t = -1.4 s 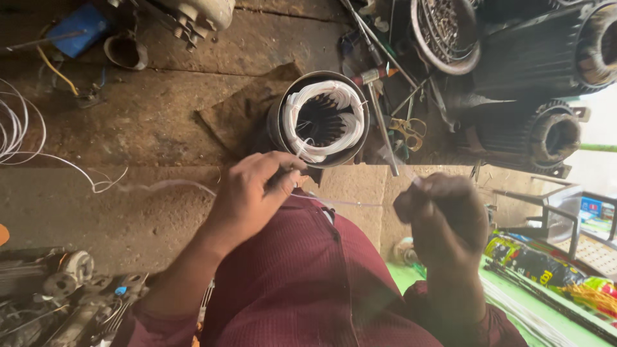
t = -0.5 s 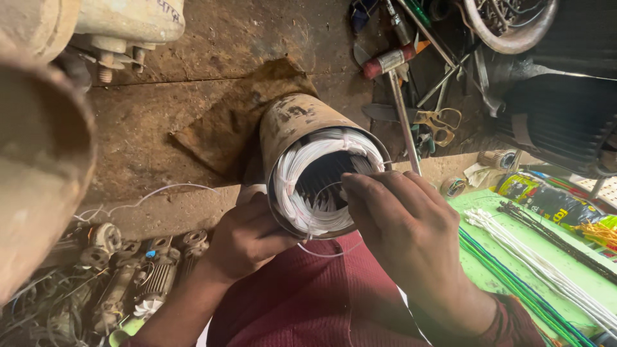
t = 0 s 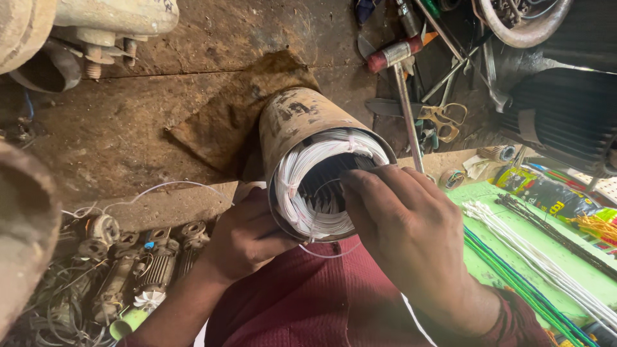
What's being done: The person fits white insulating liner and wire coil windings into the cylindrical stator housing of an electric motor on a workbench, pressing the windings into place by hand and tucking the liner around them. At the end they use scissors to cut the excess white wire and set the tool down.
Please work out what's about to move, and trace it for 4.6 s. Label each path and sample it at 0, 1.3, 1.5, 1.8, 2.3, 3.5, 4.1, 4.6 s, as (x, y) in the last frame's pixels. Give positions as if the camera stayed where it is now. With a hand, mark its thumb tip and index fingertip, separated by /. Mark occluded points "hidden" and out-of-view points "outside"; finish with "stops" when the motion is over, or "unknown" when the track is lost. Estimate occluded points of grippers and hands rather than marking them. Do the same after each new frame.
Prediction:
cylindrical stator housing with white windings: (323, 172) (317, 183) (312, 173) (315, 176) (327, 182) (382, 266) (341, 165) (332, 156)
long thin white binding wire: (145, 193) (80, 254) outside outside outside outside outside outside
left hand: (296, 239)/(305, 234) (297, 250)/(294, 240) (292, 245)/(305, 235) (293, 252)/(310, 249) (337, 255)/(314, 248) (349, 290)/(350, 281) (338, 107)/(336, 114) (304, 93)/(298, 103)
right hand: (349, 193)/(351, 177) (333, 185)/(335, 189) (335, 179)/(332, 181) (334, 178)/(330, 178) (319, 177)/(321, 163) (332, 214)/(313, 230) (398, 330)/(384, 293) (355, 307)/(365, 287)

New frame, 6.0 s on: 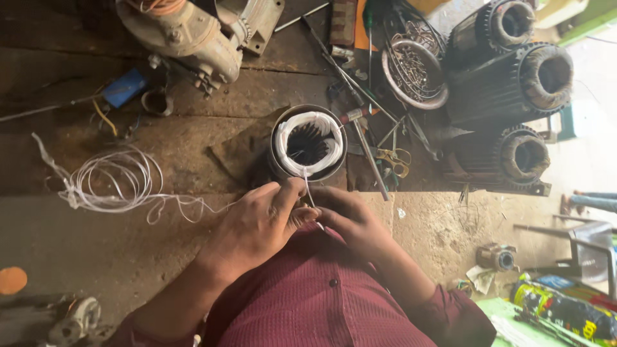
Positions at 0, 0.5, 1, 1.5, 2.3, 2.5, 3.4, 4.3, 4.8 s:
long thin white binding wire: (114, 181) (107, 171) (106, 166) (116, 174) (120, 175) (121, 175) (113, 174) (150, 183) (143, 199)
brass-handled scissors: (386, 157) (386, 157) (386, 157) (386, 157) (386, 157) (386, 157) (386, 157) (393, 164) (362, 184)
left hand: (316, 214)/(298, 192) (291, 213)/(307, 185) (297, 202)/(290, 176) (268, 189)/(264, 176) (294, 224)/(306, 173) (295, 219)/(308, 187) (236, 152)/(230, 153) (310, 179)/(309, 155) (303, 211)/(295, 211)
right hand: (318, 213)/(308, 193) (304, 220)/(306, 202) (358, 200)/(346, 201) (329, 207)/(330, 192) (313, 191)/(304, 198) (319, 179)/(301, 184) (347, 170)/(343, 177) (401, 174)/(408, 174) (368, 216)/(388, 190)

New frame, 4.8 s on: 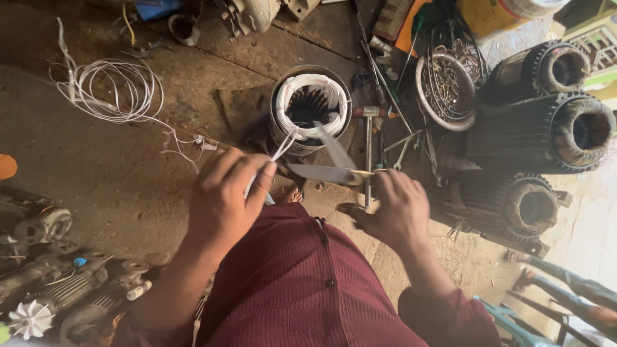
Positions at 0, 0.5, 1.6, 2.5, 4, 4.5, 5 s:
cylindrical stator housing with white windings: (310, 109) (310, 109) (311, 106) (289, 103) (279, 110) (287, 111) (297, 111)
brass-handled scissors: (349, 173) (337, 155) (386, 157) (392, 175) stops
left hand: (272, 167)/(264, 164) (258, 183)/(252, 177) (350, 135)/(324, 118) (289, 135)/(292, 121) (263, 136)/(271, 121) (258, 135)/(280, 124) (284, 128)/(307, 121)
right hand: (343, 208)/(373, 188) (347, 181)/(360, 178) (411, 165)/(394, 157) (301, 162)/(309, 119) (294, 162)/(297, 135) (307, 170)/(306, 129) (383, 168)/(373, 145)

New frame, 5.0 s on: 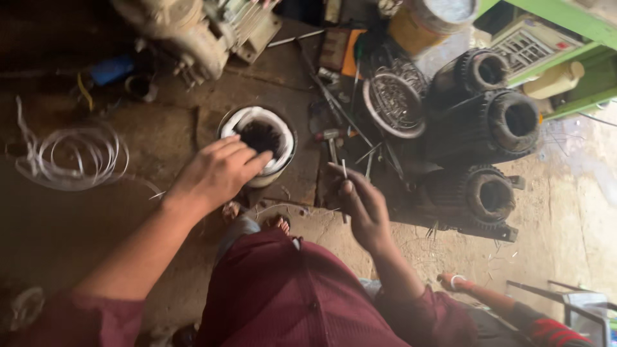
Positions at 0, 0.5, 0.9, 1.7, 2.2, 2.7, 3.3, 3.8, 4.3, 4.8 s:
cylindrical stator housing with white windings: (257, 145) (255, 140) (255, 140) (250, 140) (247, 164) (249, 179) (254, 188) (253, 145) stops
long thin white binding wire: (75, 157) (75, 157) (71, 153) (89, 153) (93, 153) (94, 156) (94, 158) (92, 164) (85, 163) (77, 162)
left hand: (248, 162)/(268, 152) (250, 173)/(244, 143) (245, 182)/(248, 169) (237, 174)/(238, 151) (240, 191)/(238, 167) (236, 192)/(228, 184) (243, 208)/(232, 197) (242, 186)/(238, 161) (240, 180)/(237, 171) (237, 178)/(237, 168)
right hand: (344, 182)/(333, 163) (329, 202)/(320, 212) (271, 190)/(271, 174) (270, 150)/(265, 132) (277, 159)/(270, 143) (279, 178)/(276, 168) (284, 178)/(277, 171) (265, 166)/(263, 158) (272, 168)/(274, 169) (267, 154)/(266, 155)

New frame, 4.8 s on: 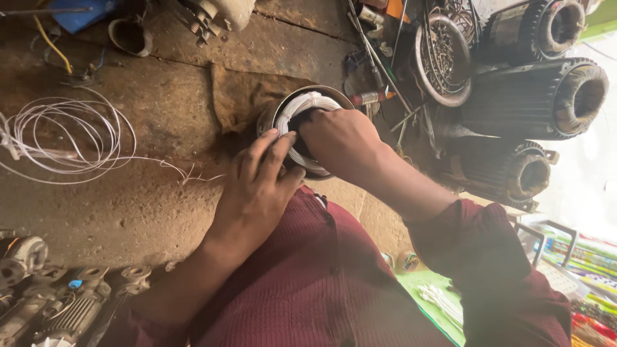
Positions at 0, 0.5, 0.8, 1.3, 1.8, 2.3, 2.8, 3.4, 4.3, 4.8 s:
long thin white binding wire: (69, 137) (73, 145) (82, 153) (88, 162) (104, 180) (129, 224) (161, 228) (182, 164) (211, 128) (207, 130)
left hand: (299, 182)/(296, 169) (320, 185)/(312, 170) (332, 186)/(322, 175) (328, 183)/(319, 170) (328, 172)/(320, 168) (322, 204)/(315, 188) (328, 189)/(339, 176) (294, 190)/(293, 174) (280, 192)/(298, 190) (280, 191)/(298, 190)
right hand: (318, 141)/(315, 139) (319, 143)/(319, 145) (315, 142)/(315, 141) (308, 129)/(312, 126) (307, 137)/(304, 127) (328, 185)/(322, 178) outside (385, 152)/(382, 141) (341, 163)/(330, 127) (341, 164)/(329, 129)

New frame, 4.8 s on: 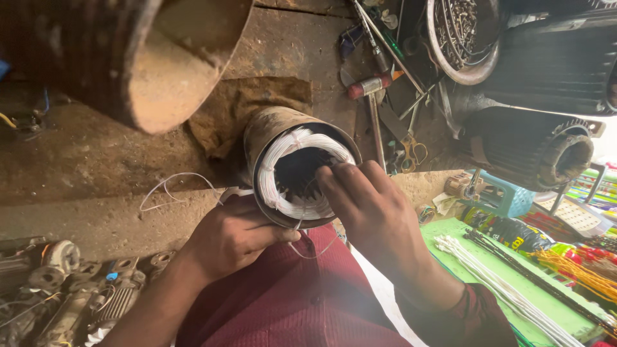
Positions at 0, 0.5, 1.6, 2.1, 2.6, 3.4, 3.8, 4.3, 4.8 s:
cylindrical stator housing with white windings: (301, 169) (296, 168) (291, 169) (289, 171) (290, 171) (329, 214) (319, 179) (318, 166) (317, 182)
long thin white binding wire: (178, 191) (181, 200) (180, 212) (180, 215) (207, 232) (301, 267) (322, 278) (344, 279) (355, 250)
left hand: (276, 234)/(296, 234) (291, 280)/(291, 246) (292, 239)/(296, 223) (297, 237)/(299, 221) (318, 229)/(298, 229) (290, 231)/(297, 226) (343, 164)/(333, 152) (323, 126)/(326, 133) (305, 237)/(292, 234)
right hand: (342, 205)/(323, 168) (315, 190)/(310, 180) (317, 178)/(308, 177) (307, 182)/(301, 173) (305, 178)/(298, 169) (331, 263)/(318, 257) outside/(324, 343) (358, 345)/(352, 324) (381, 299)/(372, 290)

